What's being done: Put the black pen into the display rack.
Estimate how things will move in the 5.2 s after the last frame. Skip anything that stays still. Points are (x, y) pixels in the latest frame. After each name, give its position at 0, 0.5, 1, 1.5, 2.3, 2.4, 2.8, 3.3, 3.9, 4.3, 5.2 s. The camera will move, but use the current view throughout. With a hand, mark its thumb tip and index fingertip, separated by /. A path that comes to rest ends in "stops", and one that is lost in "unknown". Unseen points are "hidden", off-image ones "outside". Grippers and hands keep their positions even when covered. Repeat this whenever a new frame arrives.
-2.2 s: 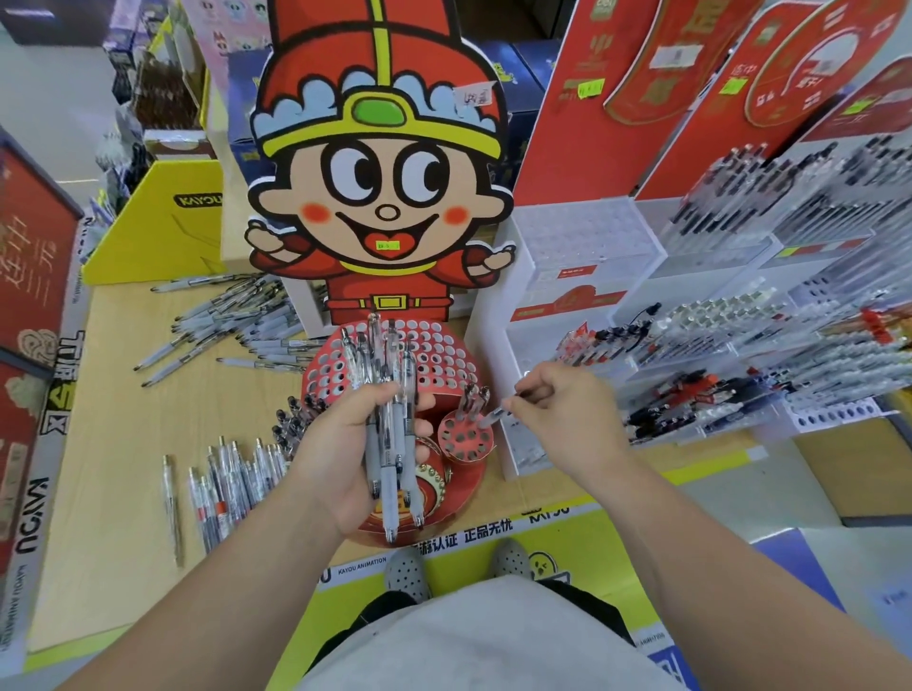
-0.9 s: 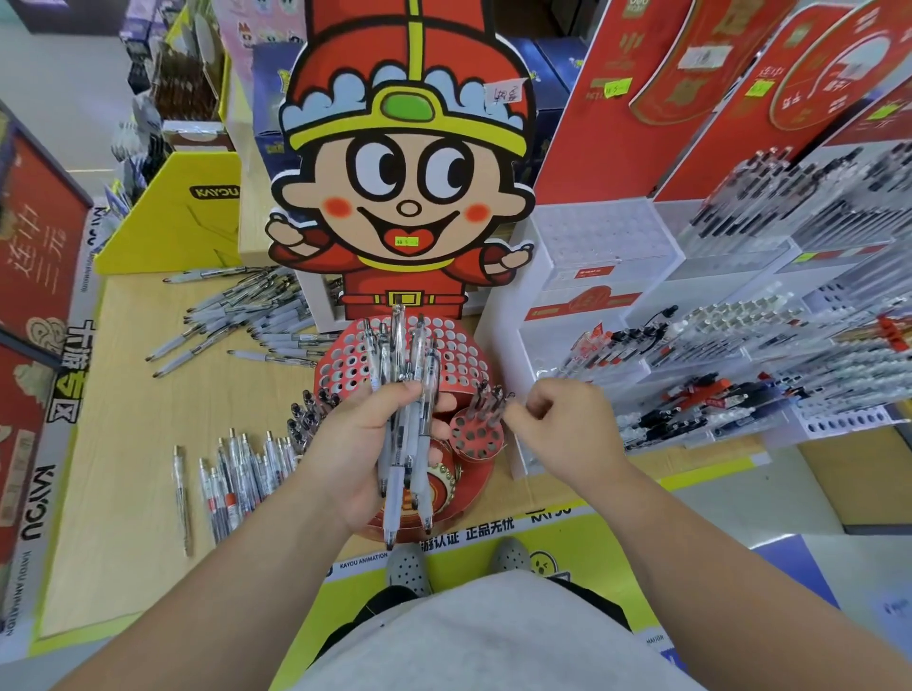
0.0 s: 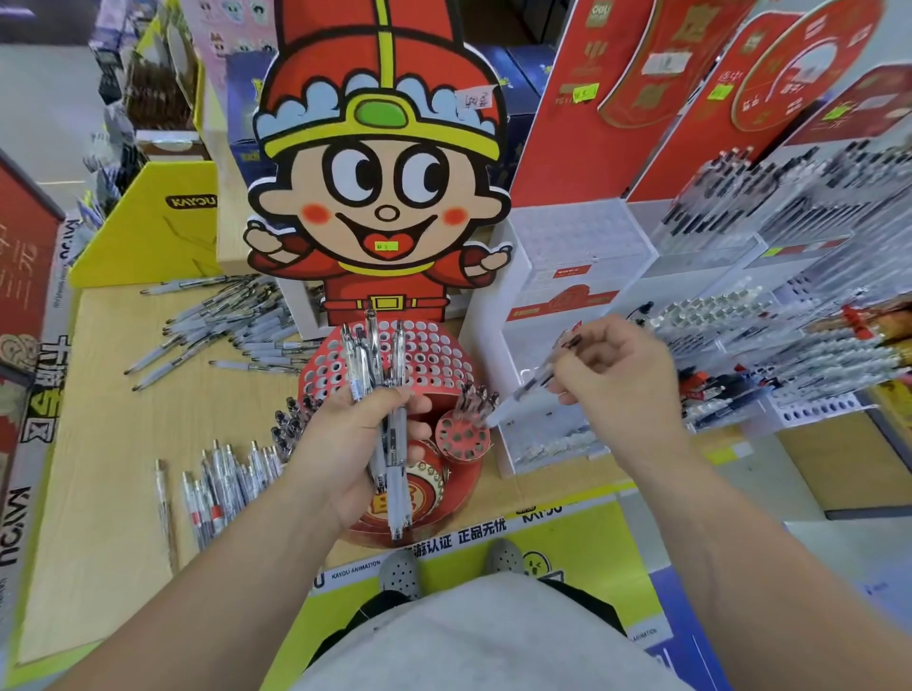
bunch of black gel pens: (382, 425) (369, 428) (374, 429) (385, 433) (392, 439) (394, 439) (375, 432) (372, 425) (367, 424) (366, 424) (381, 410)
black gel pen: (530, 383) (466, 408) (462, 407) (460, 409) hidden hidden hidden hidden hidden hidden hidden
black gel pen: hidden hidden hidden (410, 404) (454, 409) (455, 408) (511, 367) (468, 409) (454, 414) (451, 418) hidden
left hand: (408, 391)/(414, 392) (394, 399)/(398, 396) (398, 403)/(407, 404) (416, 412)/(420, 406) (433, 426)/(429, 420) (437, 425)/(429, 418) (411, 407)/(407, 404) (401, 391)/(401, 390) (393, 387)/(393, 386) (377, 406)/(387, 391) (411, 393)/(412, 377)
right hand: (555, 355)/(565, 355) (469, 403)/(476, 400) (449, 397)/(470, 395) (453, 393)/(464, 393) (482, 356)/(472, 360) (481, 355)/(479, 362) (547, 328)/(538, 329) (477, 395)/(468, 379) (451, 410)/(448, 393) (442, 415)/(443, 397) (514, 348)/(509, 361)

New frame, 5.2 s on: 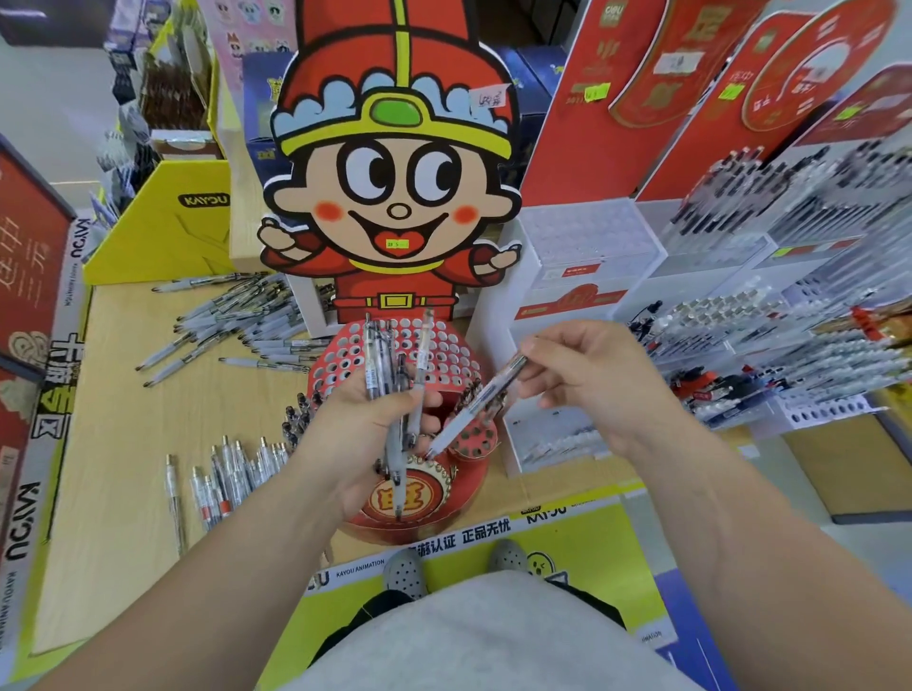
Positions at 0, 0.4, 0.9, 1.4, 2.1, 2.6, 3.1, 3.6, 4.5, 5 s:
bunch of black gel pens: (390, 406) (392, 405) (392, 412) (393, 414) (430, 433) (432, 459) (391, 472) (346, 443) (373, 457) (463, 466)
black gel pen: (479, 403) (508, 402) (486, 411) (484, 417) hidden hidden hidden hidden hidden hidden
black gel pen: (420, 378) (417, 376) (418, 381) (421, 383) (491, 404) (533, 402) (537, 403) (484, 426) (476, 413) hidden
left hand: (420, 390)/(421, 374) (417, 393)/(419, 376) (417, 397)/(420, 384) (419, 401)/(422, 386) (472, 423)/(468, 408) (464, 428)/(461, 426) (403, 428)/(426, 428) (360, 403)/(393, 400) (401, 424)/(422, 420) (494, 445)/(504, 456)
right hand: (523, 346)/(519, 359) (524, 373)/(526, 381) (488, 405)/(493, 406) (481, 404)/(491, 407) (523, 359)/(507, 369) (558, 368)/(549, 372) (549, 374)/(542, 380) (489, 419)/(486, 411) (480, 398)/(483, 395) (521, 416)/(525, 433)

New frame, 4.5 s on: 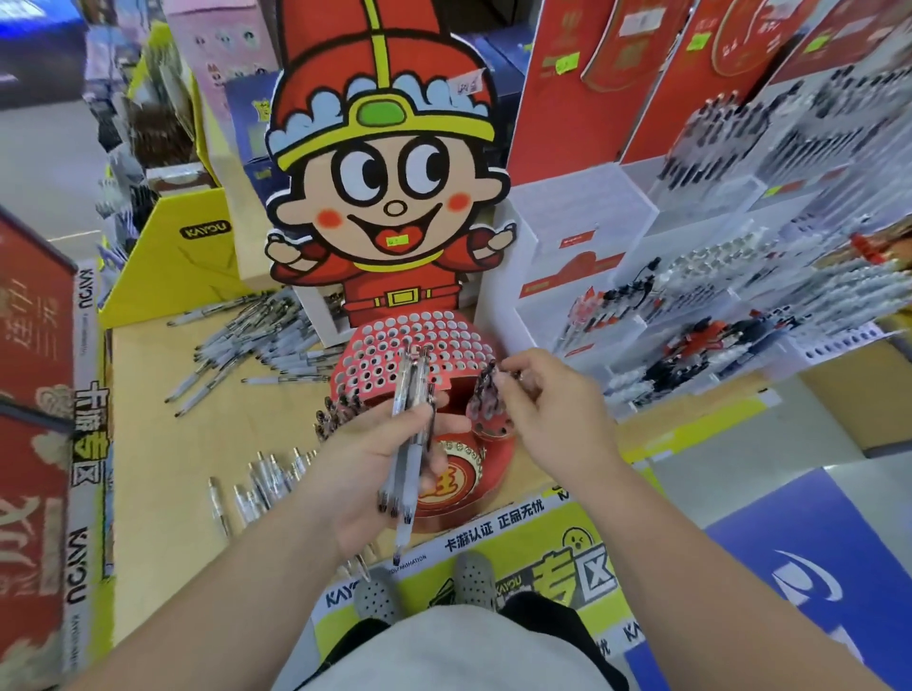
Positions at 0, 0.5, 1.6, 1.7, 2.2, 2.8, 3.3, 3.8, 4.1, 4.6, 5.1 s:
bunch of black gel pens: (409, 445) (496, 441) (421, 448) (418, 452) (426, 455) (450, 451) (495, 430) (404, 418) (410, 433) (408, 448) (410, 457)
black gel pen: hidden (525, 429) (549, 387) (545, 388) (521, 392) hidden hidden hidden hidden hidden hidden
black gel pen: hidden hidden hidden hidden hidden hidden (505, 458) (556, 381) (521, 403) (497, 407) (486, 406)
left hand: (430, 409)/(449, 403) (521, 416)/(532, 426) (436, 418)/(447, 408) (433, 419)/(444, 409) (439, 423)/(448, 412) (473, 415)/(473, 408) (525, 417)/(531, 413) (420, 393)/(434, 397) (425, 412)/(440, 416) (419, 426)/(441, 433) (421, 432)/(444, 437)
right hand: (501, 376)/(503, 372) (543, 385)/(550, 400) (562, 370)/(549, 352) (555, 377)/(544, 357) (530, 389)/(523, 375) (525, 392)/(526, 362) (527, 407)/(532, 408) (576, 353)/(586, 358) (527, 391)/(536, 400) (495, 401)/(508, 406) (476, 403)/(490, 402)

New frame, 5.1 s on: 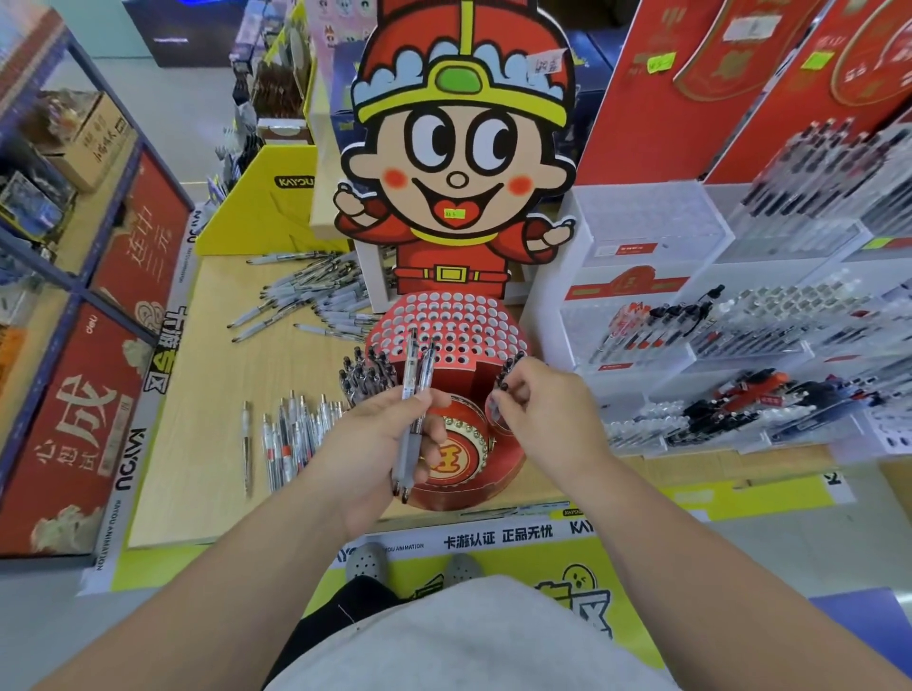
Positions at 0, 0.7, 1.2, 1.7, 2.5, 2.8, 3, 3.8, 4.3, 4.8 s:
bunch of black gel pens: (413, 416) (484, 423) hidden hidden hidden hidden hidden hidden hidden hidden
black gel pen: hidden (505, 425) (569, 394) (543, 398) hidden hidden hidden hidden hidden hidden
black gel pen: hidden hidden (447, 399) (450, 404) (508, 392) (550, 395) (551, 397) (541, 409) (528, 411) (525, 404)
left hand: (429, 396)/(450, 408) (501, 397)/(522, 418) (454, 388)/(474, 398) (456, 393)/(476, 402) (501, 408)/(514, 424) (540, 413)/(546, 434) (544, 417)/(548, 430) (507, 390)/(505, 375) (507, 390)/(507, 378) (507, 387)/(501, 366)
right hand: (494, 389)/(507, 391) (533, 377)/(531, 383) (592, 372)/(587, 364) (555, 394)/(550, 380) (545, 368)/(554, 375) (568, 361)/(569, 371) (567, 375)/(567, 381) (546, 405)/(547, 393) (526, 409)/(528, 396) (521, 408)/(525, 390)

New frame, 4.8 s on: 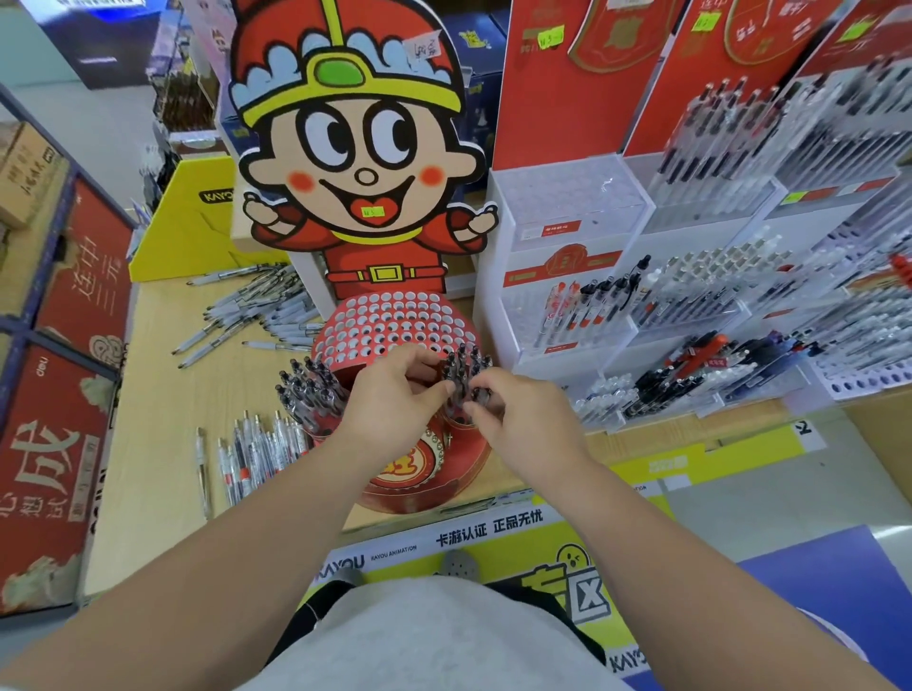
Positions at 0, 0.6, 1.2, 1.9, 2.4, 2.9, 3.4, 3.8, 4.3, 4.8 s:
bunch of black gel pens: (239, 318) (239, 318) (239, 318) (239, 318) (267, 303) (265, 304) (248, 299) (221, 326) (224, 333) (216, 336)
left hand: (449, 380)/(442, 359) (186, 342)/(175, 329) (102, 350)/(104, 326) (214, 299)/(225, 276) (254, 308)/(264, 285) (245, 302)/(258, 283) (223, 289)/(233, 273) (181, 324)/(205, 297) (209, 318)/(214, 311) (204, 327)/(210, 323)
right hand: (465, 400)/(468, 381) (251, 337)/(266, 335) (149, 373)/(197, 357) (246, 330)/(285, 345) (297, 306)/(344, 352) (278, 341)/(306, 355) (234, 354)/(252, 355) (215, 353)/(252, 355) (221, 341)/(227, 337) (213, 332)/(220, 326)

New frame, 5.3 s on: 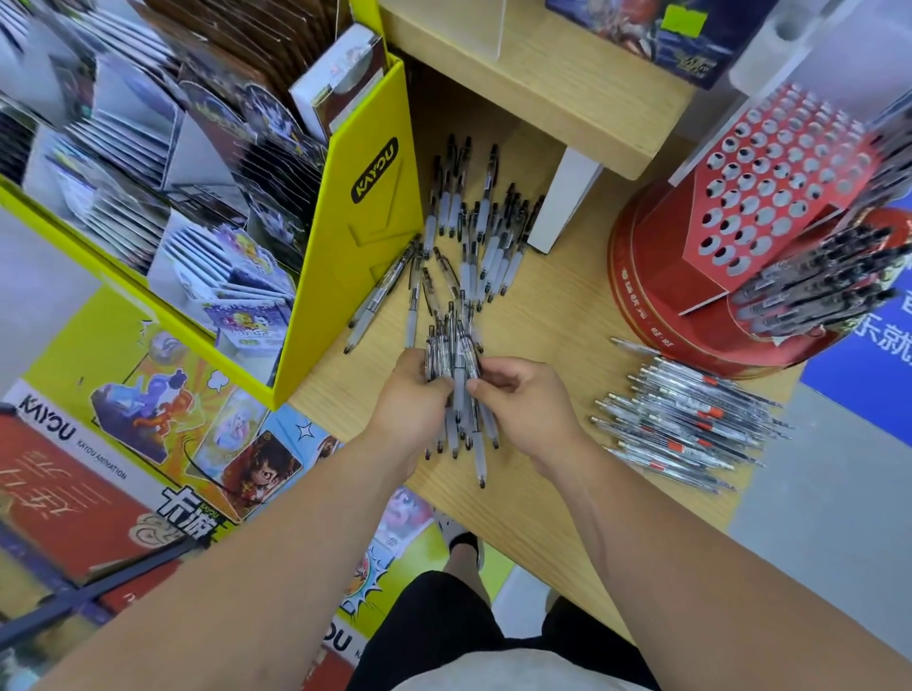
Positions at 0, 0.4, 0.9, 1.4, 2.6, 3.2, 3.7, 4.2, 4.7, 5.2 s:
bunch of black gel pens: (456, 385) (456, 391) (452, 379) (440, 375) (905, 526) outside outside outside outside outside
black gel pen: hidden hidden (479, 378) (482, 360) outside outside outside outside outside outside
left hand: (449, 376)/(447, 357) (460, 381)/(457, 368) (463, 376)/(467, 365) (464, 388)/(477, 377) outside outside outside outside outside outside
right hand: (468, 382)/(461, 363) (461, 384)/(471, 365) (463, 374)/(470, 358) (464, 354)/(471, 341) outside outside outside outside outside outside

